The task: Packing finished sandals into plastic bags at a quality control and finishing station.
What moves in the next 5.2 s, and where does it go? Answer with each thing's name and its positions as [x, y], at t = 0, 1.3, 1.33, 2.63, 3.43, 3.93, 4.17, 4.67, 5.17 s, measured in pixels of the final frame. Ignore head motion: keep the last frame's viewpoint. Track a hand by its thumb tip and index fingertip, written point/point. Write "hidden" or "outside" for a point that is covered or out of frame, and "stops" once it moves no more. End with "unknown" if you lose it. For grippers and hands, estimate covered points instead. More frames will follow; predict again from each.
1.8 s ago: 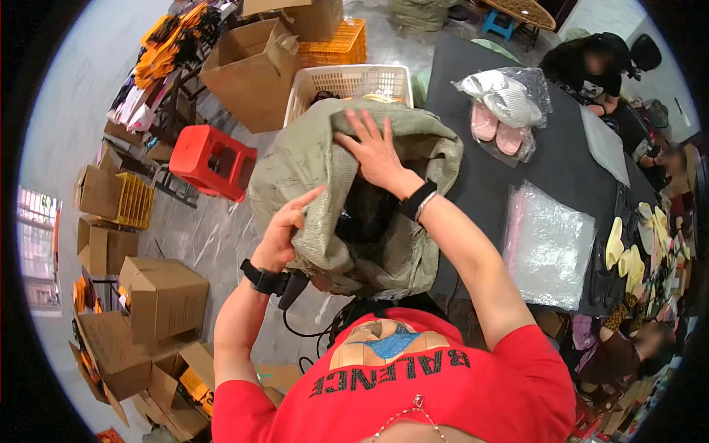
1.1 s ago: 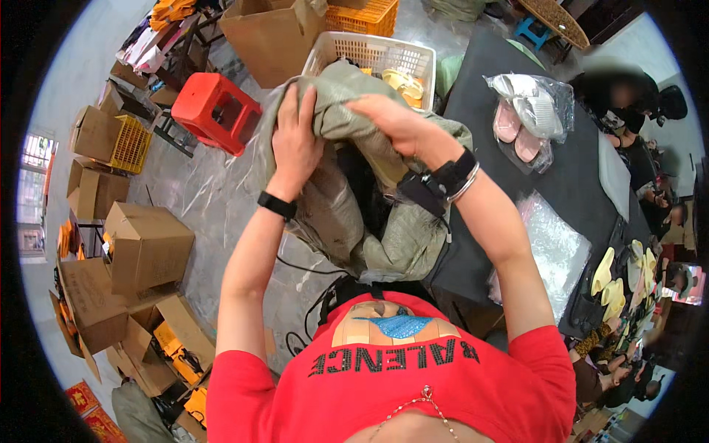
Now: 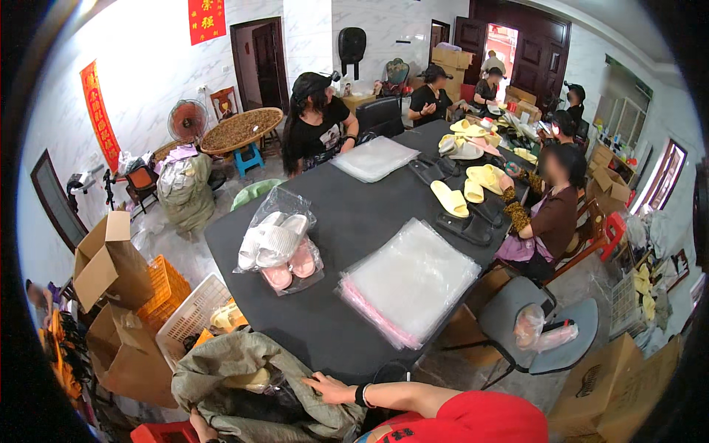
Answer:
pair of yellow sandals: [253, 380] [253, 380] [253, 380] [275, 387] [378, 313] [384, 281] [384, 281] [380, 285] [383, 293]
clear plastic bag: hidden [253, 389] [253, 389] [270, 391] [377, 313] [379, 288] [379, 288] [377, 291] [381, 303]
left hand: [192, 403]/[199, 402] [201, 409]/[207, 403] [200, 411]/[207, 405] [250, 402]/[253, 407] [349, 300]/[333, 290] [336, 316]/[333, 311] [353, 342]/[349, 333] [388, 335]/[389, 327] [381, 316]/[373, 316]
right hand: [325, 395]/[303, 377] outside outside [264, 395]/[259, 396] [436, 346]/[390, 336] [450, 285]/[438, 282] [436, 270]/[430, 266] [416, 268]/[416, 263] [422, 272]/[420, 271]

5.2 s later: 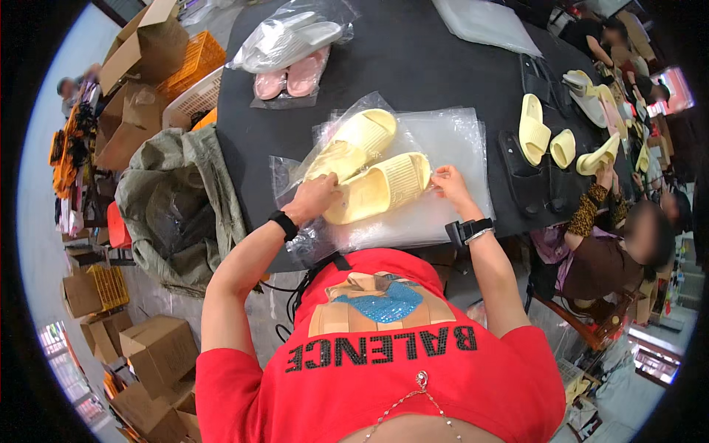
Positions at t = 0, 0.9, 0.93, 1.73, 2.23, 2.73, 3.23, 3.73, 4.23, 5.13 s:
pair of yellow sandals: [366, 168] [364, 165] [355, 168] [252, 126] [420, 166] [389, 191] [293, 141] [433, 155] [470, 156] [561, 129]
clear plastic bag: [354, 177] [387, 172] [388, 173] [394, 177] [400, 180] [408, 176] [415, 180] hidden hidden hidden
left hand: [340, 193]/[334, 185] [351, 174]/[356, 162] [346, 174]/[350, 164] [235, 126]/[233, 122] [422, 166]/[425, 159] [386, 193]/[390, 184] [283, 142]/[282, 132] [424, 152]/[434, 141] [474, 159]/[481, 157] [455, 160]/[461, 150]
right hand: [433, 178]/[434, 174] [451, 205]/[453, 198] [456, 209]/[458, 201] [465, 213]/[471, 203] [460, 220]/[461, 222] [473, 217]/[474, 204] [486, 223]/[488, 208] [487, 184]/[496, 169] [499, 198]/[525, 167] [557, 137]/[563, 137]

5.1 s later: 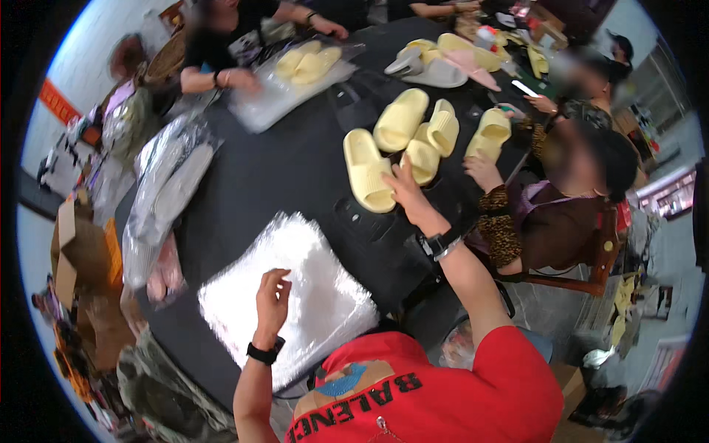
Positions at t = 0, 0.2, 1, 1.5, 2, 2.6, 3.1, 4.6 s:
left hand: [289, 285]/[288, 273] [231, 302]/[221, 294] [250, 254]/[235, 237] [279, 258]/[266, 236] [273, 263]/[258, 251] [258, 269]/[263, 260] [221, 284]/[204, 270] [184, 398]/[177, 393]
right hand: [384, 172]/[405, 154] [342, 244]/[344, 231] [345, 277]/[355, 249] [336, 281]/[346, 257] [326, 281]/[332, 259] [325, 272]/[340, 239] [341, 285]/[339, 283] [329, 288]/[324, 266]

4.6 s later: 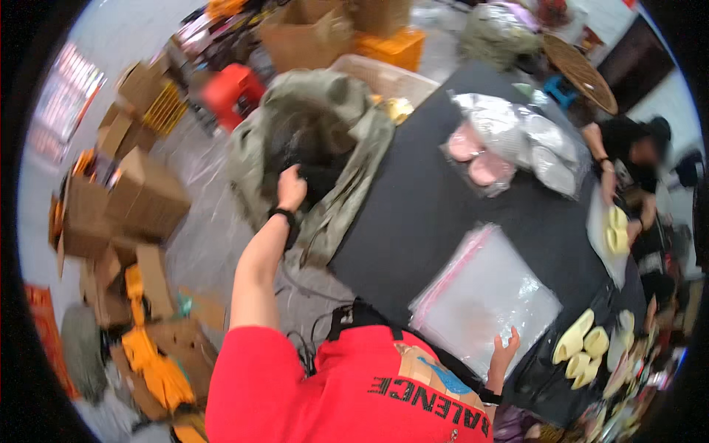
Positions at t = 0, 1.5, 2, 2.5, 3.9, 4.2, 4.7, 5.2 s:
pair of black sandals: [305, 161] hidden [523, 206] [515, 292] [490, 304] [480, 306] [482, 305] [441, 273]
clear plastic bag: [301, 153] hidden [541, 219] [523, 293] [493, 308] [483, 308] [483, 305] [473, 301]
left hand: [297, 178]/[297, 165] [475, 135]/[468, 89] [481, 226]/[500, 208] [460, 289]/[462, 272] [461, 272]/[458, 266] [465, 272]/[463, 277] [475, 311]/[493, 301] [428, 271]/[441, 266]
right hand: [498, 336]/[515, 327] [532, 391]/[535, 399] [548, 372]/[544, 364] [517, 336]/[518, 330] [502, 348]/[510, 341] [500, 345]/[505, 338] [521, 333]/[510, 333] [518, 339]/[514, 341]

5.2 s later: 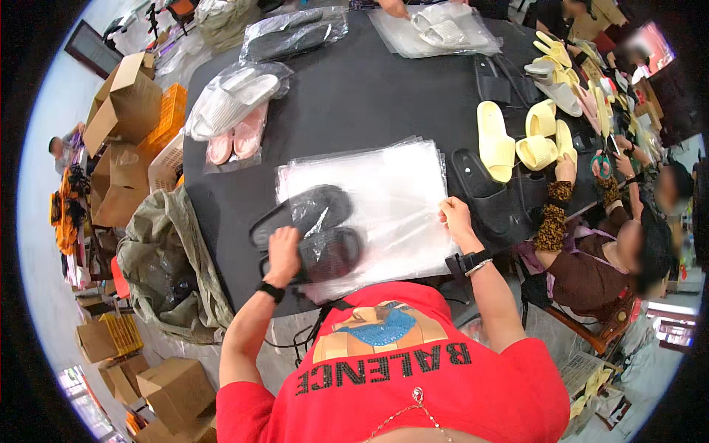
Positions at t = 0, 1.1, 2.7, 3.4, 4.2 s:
pair of black sandals: [308, 235] [315, 159] [485, 129] [499, 104] [499, 104]
clear plastic bag: [360, 221] [374, 223] hidden hidden hidden
left hand: [293, 248]/[295, 235] [322, 159]/[323, 153] [349, 218]/[350, 207] [284, 248]/[278, 244] [301, 249]/[281, 231]
right hand: [440, 202]/[440, 207] [439, 246]/[442, 238] [517, 164]/[535, 155] [444, 222]/[464, 207] [436, 229]/[453, 207]

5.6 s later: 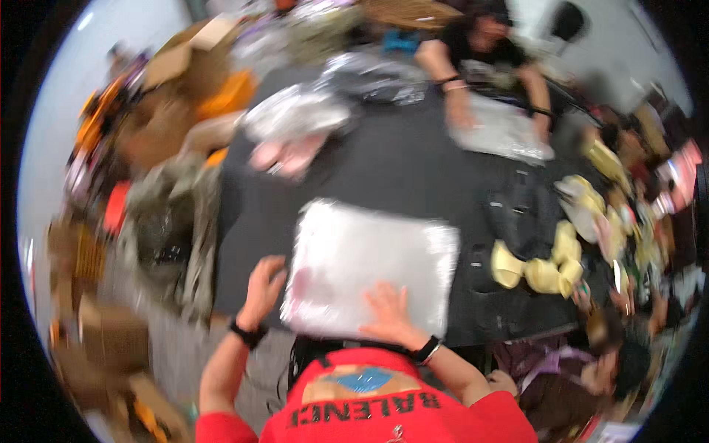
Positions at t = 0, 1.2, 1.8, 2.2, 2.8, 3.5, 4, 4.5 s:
pair of black sandals: hidden [195, 255] [152, 217] [263, 247] [403, 264] [406, 264] [395, 276] [373, 271]
clear plastic bag: hidden [192, 248] [159, 215] [265, 231] [397, 260] [402, 265] [388, 274] [379, 274]
left hand: [283, 274]/[282, 261] [187, 261]/[185, 256] [113, 244]/[123, 227] [200, 278]/[227, 256] [340, 291]/[348, 285] [351, 250]/[352, 249] [358, 287]/[383, 271] [361, 283]/[369, 272]
right hand: [363, 327]/[367, 293] [320, 315]/[330, 291] [245, 295]/[259, 267] [309, 284]/[326, 259] [467, 295]/[467, 288] [449, 317]/[459, 306] [449, 317]/[454, 305] [444, 311]/[451, 298]

